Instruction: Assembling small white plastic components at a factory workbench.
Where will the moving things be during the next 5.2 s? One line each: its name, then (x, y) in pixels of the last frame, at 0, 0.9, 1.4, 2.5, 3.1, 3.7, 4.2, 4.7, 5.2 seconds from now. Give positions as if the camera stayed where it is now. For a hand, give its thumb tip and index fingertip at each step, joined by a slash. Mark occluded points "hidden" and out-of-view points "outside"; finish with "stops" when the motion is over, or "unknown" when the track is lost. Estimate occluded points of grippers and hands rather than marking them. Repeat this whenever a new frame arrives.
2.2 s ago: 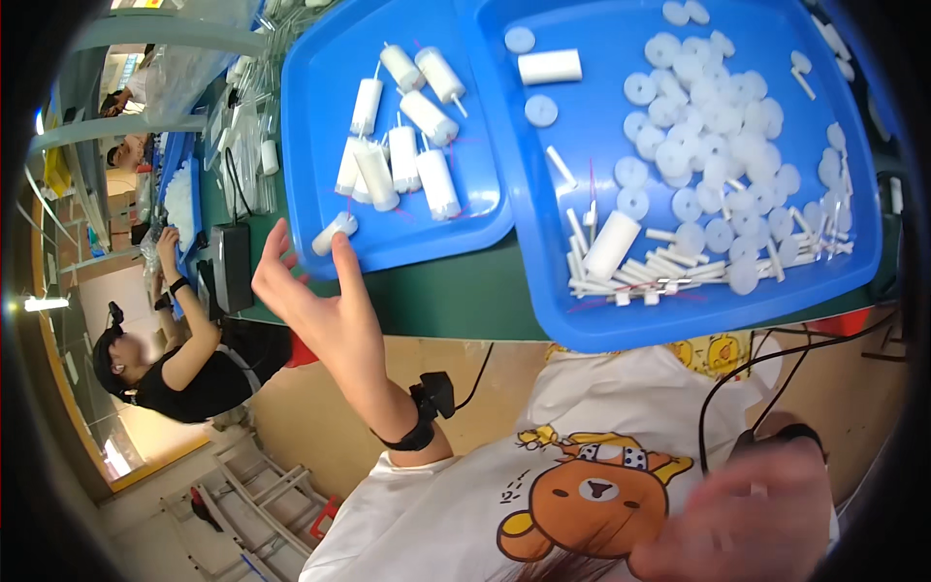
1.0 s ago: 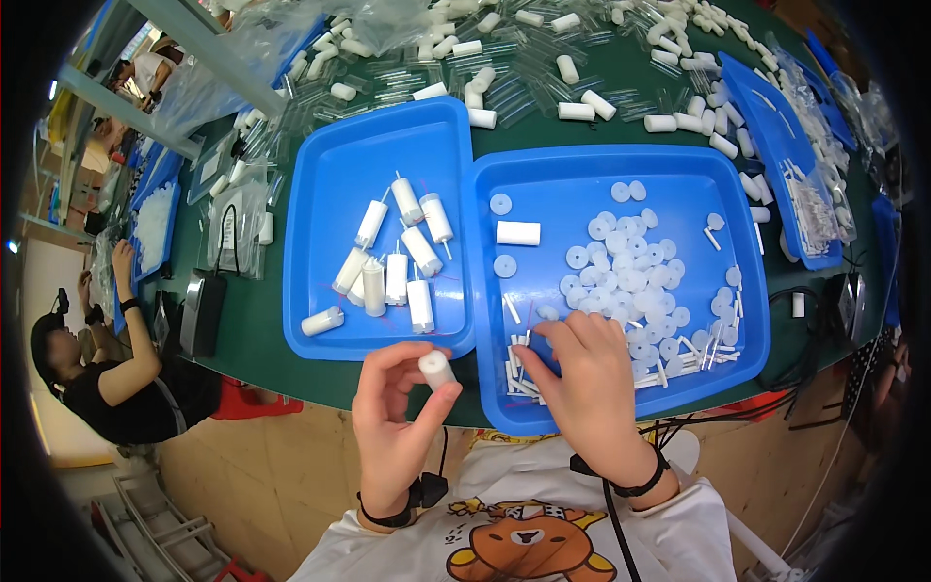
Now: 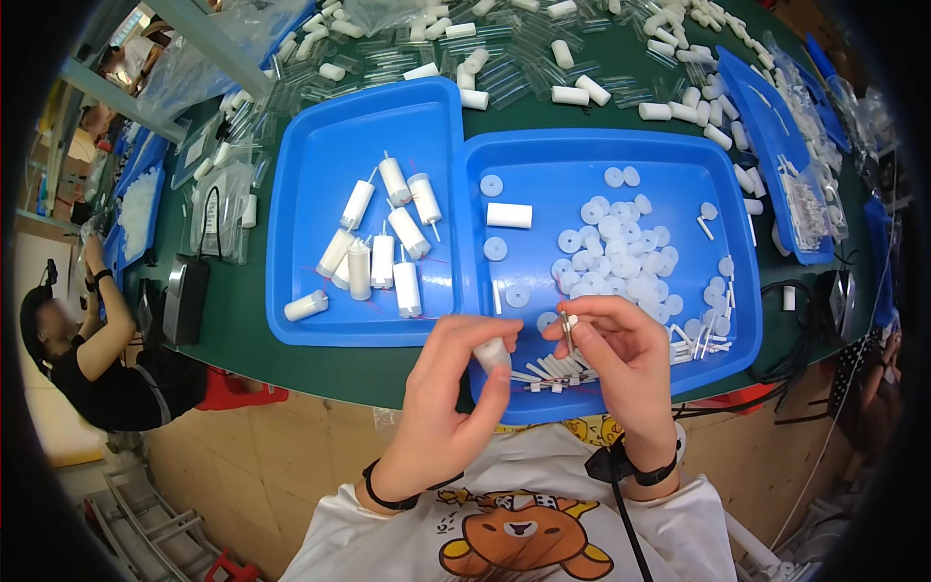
white cylinder in clear tube: (493, 355) (555, 345) hidden (542, 343) stops
metal coil core with red wires: (569, 327) (577, 370) (698, 364) (650, 435) (655, 437) (637, 436) (624, 428) (598, 395) (592, 417)
translucent round end cap: hidden hidden hidden (634, 420) (639, 435) (623, 440) (614, 435) (575, 403) (570, 417)
left hand: (508, 375)/(509, 329) (565, 376)/(558, 362) (605, 336)/(629, 308) (641, 451)/(640, 400) (635, 467)/(647, 418) (614, 452)/(625, 423) (607, 443)/(615, 420) (572, 417)/(579, 388) (573, 438)/(570, 412)
right hand: (573, 333)/(560, 306) (575, 363)/(574, 348) (681, 370)/(689, 348) (647, 438)/(659, 416) (654, 444)/(664, 421) (637, 446)/(642, 427) (627, 438)/(632, 420) (689, 336)/(695, 325) (663, 415)/(673, 401)

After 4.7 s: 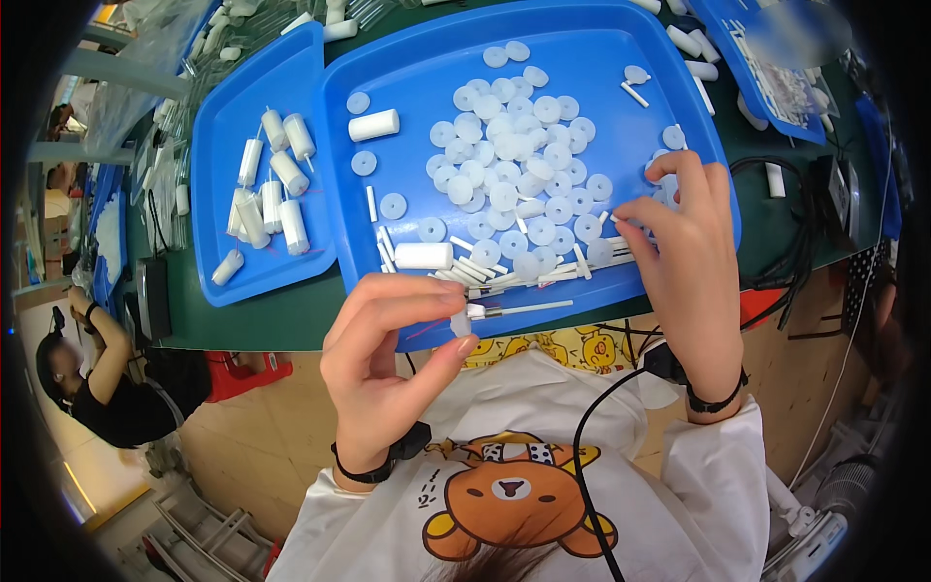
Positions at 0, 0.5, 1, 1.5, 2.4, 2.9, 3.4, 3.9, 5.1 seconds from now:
white cylinder in clear tube: (423, 256) (423, 256) (423, 256) (423, 256) (423, 256) (431, 265) (504, 334) (512, 326) (563, 331)
metal coil core with red wires: (492, 311) (484, 341) (482, 337) (514, 351) (560, 336) (586, 328) (559, 381) (537, 369) hidden
translucent round end cap: (461, 323) (452, 341) (453, 340) (492, 358) (546, 356) (601, 296) (575, 354) (557, 340) (575, 323)
thin white sleeve: hidden (578, 323) (573, 321) (549, 336) (565, 347) (575, 354) (545, 402) (523, 385) hidden
left hand: (468, 342)/(453, 303) (467, 368)/(442, 334) (467, 364)/(443, 326) (504, 379)/(487, 344) (505, 364)/(485, 257) (419, 286)/(426, 244) (512, 371)/(500, 288) (509, 351)/(502, 281) (539, 359)/(523, 341)
right hand: (637, 229)/(641, 215) (598, 336)/(595, 314) (593, 333)/(589, 310) (566, 344)/(570, 321) (560, 368)/(542, 299) (618, 321)/(599, 265) (554, 385)/(583, 324) (527, 372)/(559, 328) (531, 368)/(544, 278)

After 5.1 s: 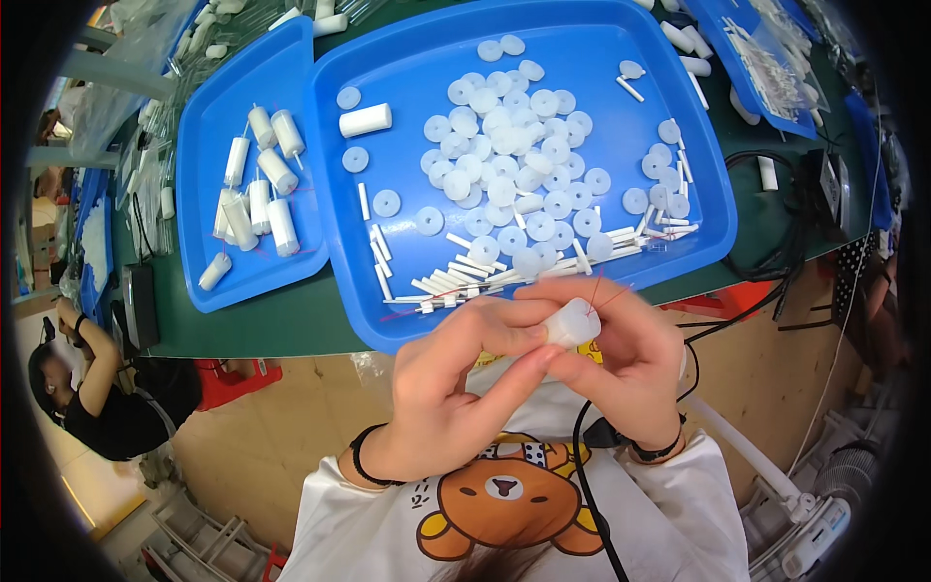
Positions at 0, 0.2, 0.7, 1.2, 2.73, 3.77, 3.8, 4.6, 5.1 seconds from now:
white cylinder in clear tube: (567, 327) (622, 287) (679, 231) (624, 389) (552, 370) hidden hidden hidden (455, 394)
translucent round end cap: (580, 319) (654, 272) (692, 215) (677, 373) (572, 343) (492, 361) (489, 359) (436, 350) (446, 353)
left hand: (544, 357)/(528, 340) (563, 359)/(568, 317) (544, 343)/(557, 309) (476, 339)/(506, 265) (532, 388)/(570, 356) (494, 370)/(535, 312) (492, 366)/(534, 310) (454, 351)/(481, 359) (413, 341)/(484, 357)
right hand: (537, 367)/(547, 274) (619, 304)/(616, 256) (675, 229)/(685, 214) (614, 425)/(618, 334) (583, 378)/(604, 314) (513, 424)/(512, 371) (510, 426)/(510, 369) (577, 364)/(576, 299) (563, 374)/(555, 317)

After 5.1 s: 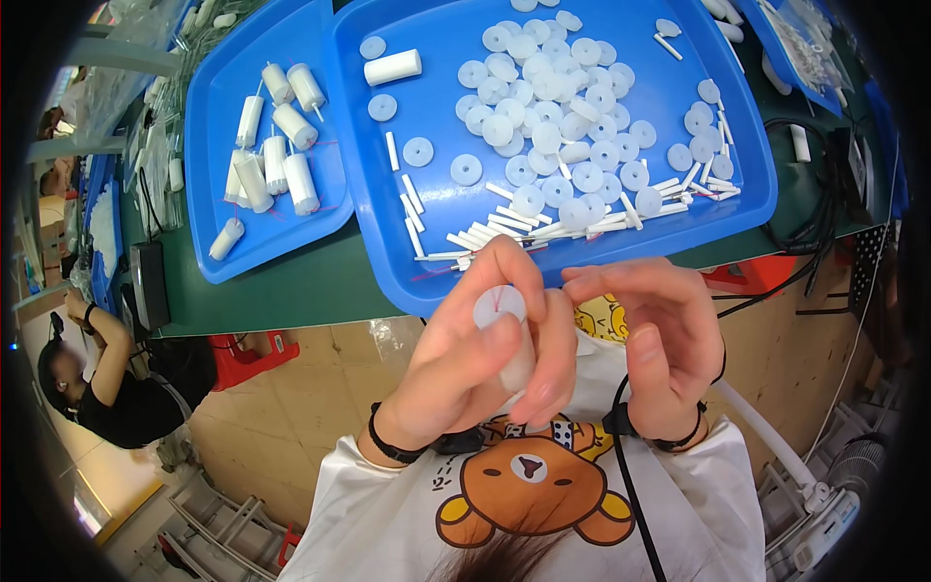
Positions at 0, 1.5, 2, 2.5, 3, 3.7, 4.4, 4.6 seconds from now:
white cylinder in clear tube: (514, 356) (555, 305) (557, 303) (555, 307) (560, 306) (559, 315) (549, 308) (546, 310)
translucent round end cap: (499, 308) (552, 294) (555, 293) (553, 298) (559, 295) (554, 298) (547, 300) (545, 299)
left hand: (462, 294)/(539, 314) (573, 316)/(582, 331) (577, 313)/(593, 330) (568, 309)/(584, 321) (572, 310)/(579, 329) (569, 318)/(572, 322) (548, 321)/(567, 332) (540, 317)/(573, 323)
right hand: (619, 336)/(612, 271) (542, 347)/(525, 326) (556, 345)/(532, 310) (544, 337)/(542, 329) (539, 350)/(522, 331) (530, 363)/(521, 320) (520, 358)/(517, 312) (522, 348)/(517, 312)

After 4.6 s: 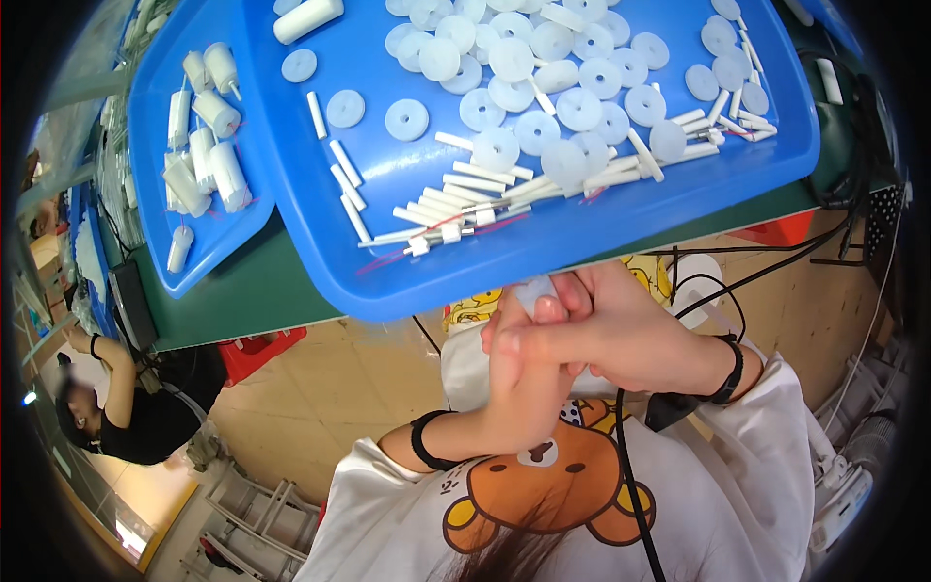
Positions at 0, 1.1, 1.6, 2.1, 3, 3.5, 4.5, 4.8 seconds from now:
white cylinder in clear tube: (534, 304) (519, 383) (550, 436) (515, 452) (145, 195) stops
translucent round end cap: (531, 290) (515, 340) (492, 432) (454, 439) (147, 216) stops
metal coil core with red wires: hidden hidden hidden hidden hidden (523, 140) (594, 188) (597, 206)
translucent round end cap: hidden hidden hidden hidden (402, 124) (431, 139) (486, 170) (485, 206)
left hand: (531, 303)/(576, 303) (492, 358)/(568, 373) (536, 498)/(565, 435) (527, 507)/(549, 443) (290, 287)/(287, 238) (393, 164)/(387, 125) (486, 200)/(469, 157) (489, 250)/(476, 180)
right hand: (514, 338)/(507, 290) (537, 442)/(546, 307) (596, 436)/(619, 430) (561, 449)/(569, 465) (541, 221)/(524, 195) (580, 150)/(586, 122) (642, 202)/(640, 169) (633, 224)/(635, 195)

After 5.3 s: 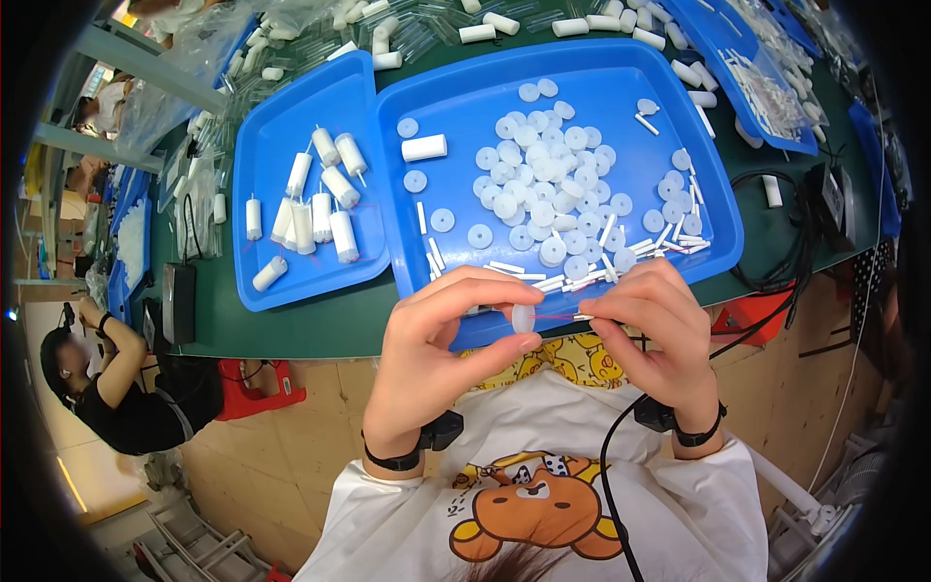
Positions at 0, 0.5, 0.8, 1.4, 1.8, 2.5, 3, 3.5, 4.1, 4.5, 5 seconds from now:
metal coil core with red wires: (580, 317) (574, 346) (578, 356) hidden hidden (507, 333) (510, 332) (500, 336) (494, 353) (494, 351) (534, 368)
translucent round end cap: (524, 319) (556, 348) (561, 363) (565, 375) (559, 391) (477, 334) (485, 332) (471, 340) (465, 345) (464, 343) (509, 358)
thin white sleeve: hidden hidden hidden hidden hidden hidden (637, 242) (644, 273) (588, 348) (583, 346) (558, 368)
left hand: (528, 347)/(534, 296) (562, 377)/(556, 331) (569, 376)/(566, 346) (567, 392)/(567, 359) (562, 402)/(564, 362) (493, 358)/(456, 306) (498, 354)/(472, 307) (490, 361)/(457, 328) (474, 354)/(459, 329) (470, 350)/(458, 331) (519, 371)/(503, 347)
right hand: (599, 324)/(593, 305) (585, 356)/(589, 330) (586, 365)/(595, 337) (580, 375)/(581, 358) (581, 390)/(581, 372) (646, 253)/(650, 244) (659, 244)/(657, 230) (653, 288)/(646, 245) (604, 353)/(595, 328) (601, 351)/(593, 326) (574, 371)/(568, 352)

